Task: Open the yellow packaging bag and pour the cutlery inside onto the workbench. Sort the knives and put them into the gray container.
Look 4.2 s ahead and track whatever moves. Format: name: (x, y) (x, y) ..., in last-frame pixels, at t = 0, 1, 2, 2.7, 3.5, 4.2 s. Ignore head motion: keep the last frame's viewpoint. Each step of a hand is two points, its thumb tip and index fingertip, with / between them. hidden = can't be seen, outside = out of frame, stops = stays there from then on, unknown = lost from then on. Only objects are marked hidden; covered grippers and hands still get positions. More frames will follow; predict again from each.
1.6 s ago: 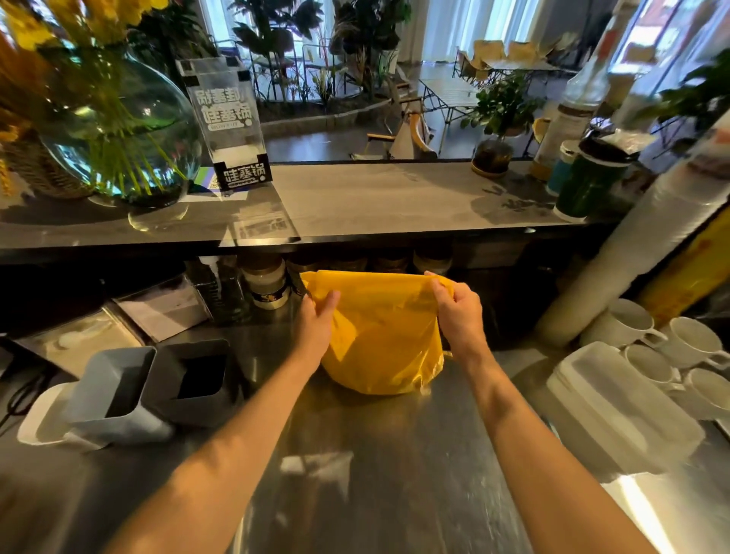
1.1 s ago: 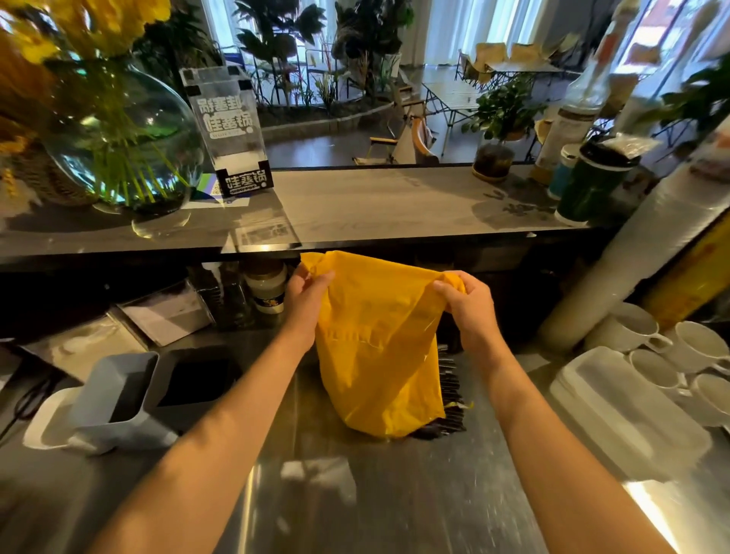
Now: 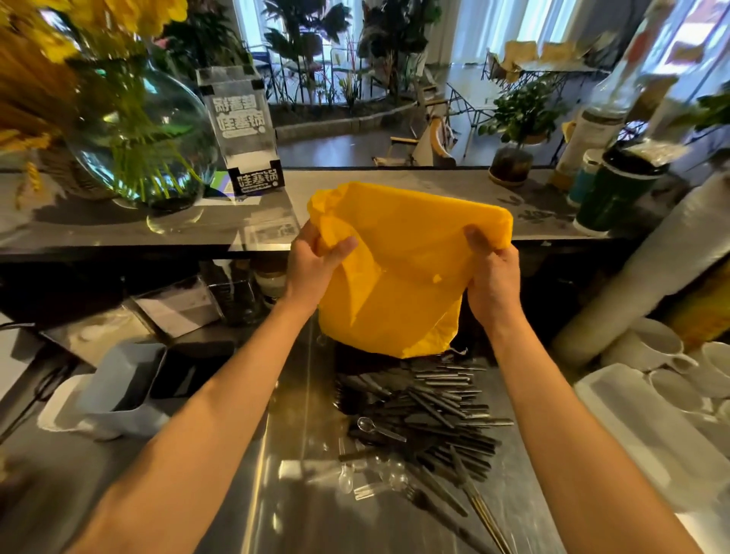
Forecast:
yellow plastic packaging bag: (401, 268) (418, 290) (561, 362) (668, 425) (676, 447) (676, 447)
left hand: (357, 235)/(345, 226) (369, 289)/(366, 283) (539, 329)/(512, 355) (680, 417)/(653, 406) (503, 375)/(515, 383) (401, 399)/(408, 391)
right hand: (465, 228)/(460, 228) (502, 277)/(484, 278) (729, 397)/(717, 431) outside/(727, 482) (557, 405)/(543, 402) (418, 414)/(450, 380)

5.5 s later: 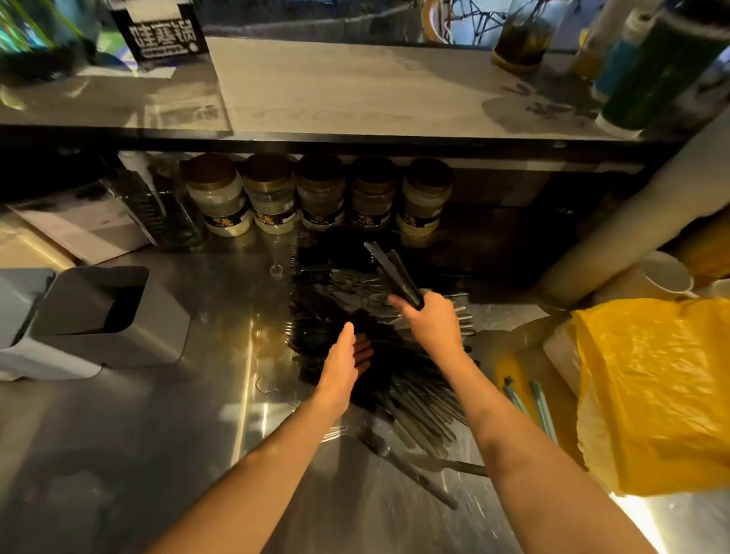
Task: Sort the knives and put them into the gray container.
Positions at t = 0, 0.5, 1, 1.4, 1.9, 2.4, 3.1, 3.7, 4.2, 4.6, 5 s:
bunch of black plastic knives: (405, 286) (427, 285) (411, 308) (406, 303) (331, 298) (238, 354) (236, 297) (313, 285) (349, 306) (377, 340) (404, 307)
left hand: (351, 326)/(366, 333) (383, 291)/(417, 325) (357, 301)/(369, 333) (336, 310)/(358, 325) (250, 296)/(285, 305) (248, 260)/(268, 273) (200, 208)/(204, 224) (323, 246)/(321, 259) (386, 283)/(393, 289) (427, 314)/(424, 333) (415, 350)/(405, 342)
right hand: (389, 295)/(405, 305) (446, 230)/(422, 257) (411, 261)/(407, 279) (407, 261)/(397, 276) (310, 271)/(311, 287) (157, 367)/(215, 368) (271, 312)/(246, 341) (366, 294)/(330, 312) (397, 236)/(372, 250) (372, 248)/(373, 256) (426, 242)/(419, 240)

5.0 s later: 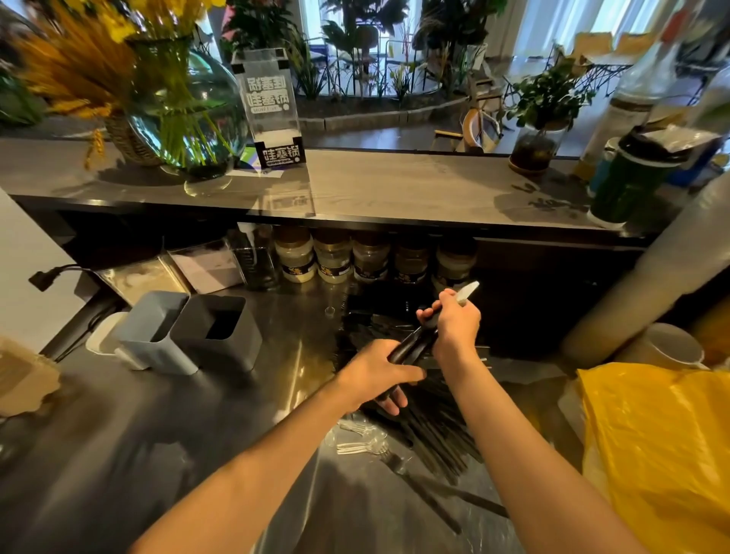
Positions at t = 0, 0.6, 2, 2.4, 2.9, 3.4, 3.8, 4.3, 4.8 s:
bunch of black plastic knives: (419, 340) (393, 339) (357, 361) (308, 371) (201, 328) (173, 311) (170, 285) (156, 316) (160, 317)
left hand: (422, 369)/(416, 364) (400, 362)/(402, 368) (368, 403)/(368, 394) (310, 406)/(302, 402) (178, 333)/(178, 346) (105, 313)/(117, 313) (89, 300)/(109, 300) (96, 296)/(110, 291) (132, 276)/(154, 273)
right hand: (440, 296)/(436, 294) (392, 309)/(377, 310) (381, 278)/(353, 290) (312, 284)/(312, 298) (190, 277)/(188, 284) (156, 276)/(161, 275) (151, 246)/(150, 242) (147, 276)/(140, 284) (198, 257)/(175, 259)

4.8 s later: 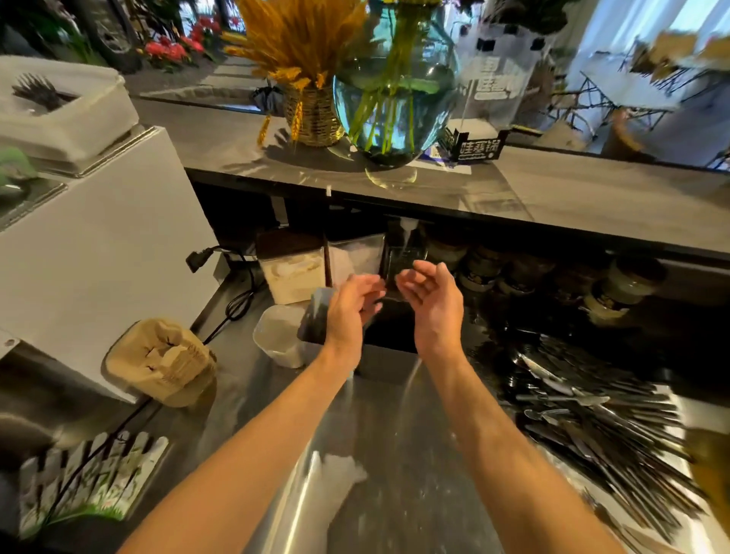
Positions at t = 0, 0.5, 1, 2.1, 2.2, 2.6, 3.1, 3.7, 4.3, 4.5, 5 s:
bunch of black plastic knives and forks: hidden hidden (567, 436) (567, 436) (567, 436) (559, 432) (556, 416) (561, 380) (584, 356) (585, 353) (619, 344)
left hand: (357, 280)/(382, 280) (571, 337)/(600, 348) (571, 419)/(557, 429) (530, 427)/(541, 421) (528, 425)/(535, 424) (523, 413)/(525, 417) (523, 401)/(526, 402) (538, 371)/(543, 375) (603, 365)/(619, 377) (608, 367)/(616, 388) (608, 349)/(644, 370)
right hand: (437, 267)/(412, 267) (659, 356)/(633, 350) (652, 397)/(635, 395) (553, 445)/(575, 394) (554, 436)/(578, 390) (551, 438)/(570, 411) (553, 419)/(558, 394) (574, 394)/(568, 375) (613, 331)/(603, 326) (622, 332)/(602, 327) (662, 317)/(656, 317)

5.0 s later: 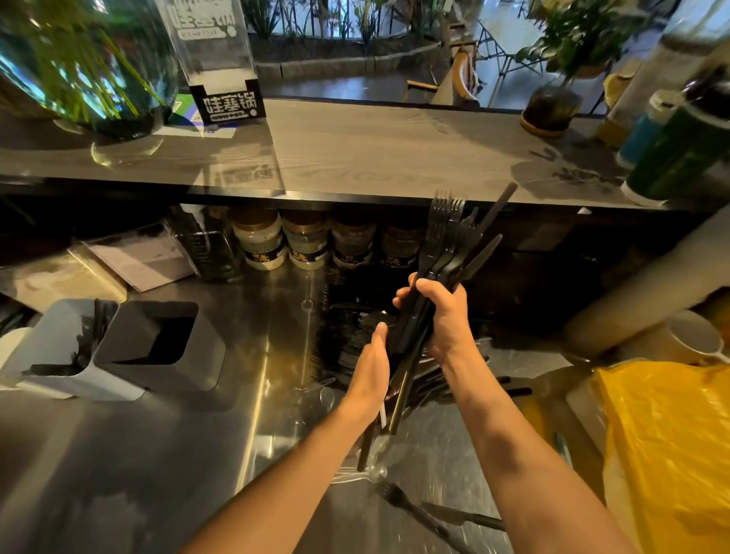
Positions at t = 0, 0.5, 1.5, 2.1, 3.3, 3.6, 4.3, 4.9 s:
bunch of black plastic knives and forks: (424, 308) (445, 338) (494, 348) (448, 338) (386, 373) (401, 359) (431, 334) (371, 344)
left hand: (380, 322)/(412, 339) (406, 334)/(420, 360) (370, 318)/(372, 309) (384, 332)/(413, 348) (377, 283)/(394, 280) (354, 281)/(362, 260) (359, 360)/(385, 362) (354, 388)/(350, 374)
right hand: (414, 282)/(410, 282) (453, 310)/(448, 310) (505, 330)/(507, 333) (447, 328)/(461, 325) (364, 401)/(371, 384) (378, 375)/(382, 362) (409, 334)/(425, 326) (334, 349)/(329, 354)

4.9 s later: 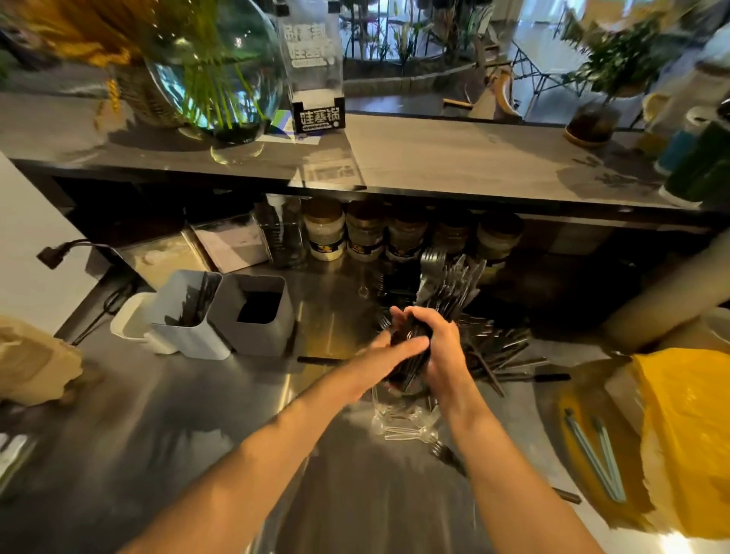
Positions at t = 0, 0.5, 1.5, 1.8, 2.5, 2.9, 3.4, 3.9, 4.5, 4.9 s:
bunch of black plastic knives and forks: (428, 320) (345, 316) (327, 295) (307, 304) (279, 312) (259, 301) (234, 289) (240, 278) (228, 279) (228, 271)
left hand: (430, 337)/(420, 334) (349, 360)/(345, 350) (298, 351)/(291, 338) (312, 348)/(314, 347) (297, 338)/(299, 344) (278, 330)/(287, 323) (258, 311)/(265, 304) (257, 302)/(261, 296) (255, 301)/(255, 296) (251, 293)/(255, 292)
right hand: (407, 312)/(405, 313) (325, 304)/(317, 308) (300, 292)/(312, 294) (297, 287)/(293, 288) (270, 291)/(264, 297) (282, 274)/(271, 278) (285, 265)/(278, 268) (265, 264)/(265, 255) (291, 249)/(279, 252) (275, 253)/(275, 269)

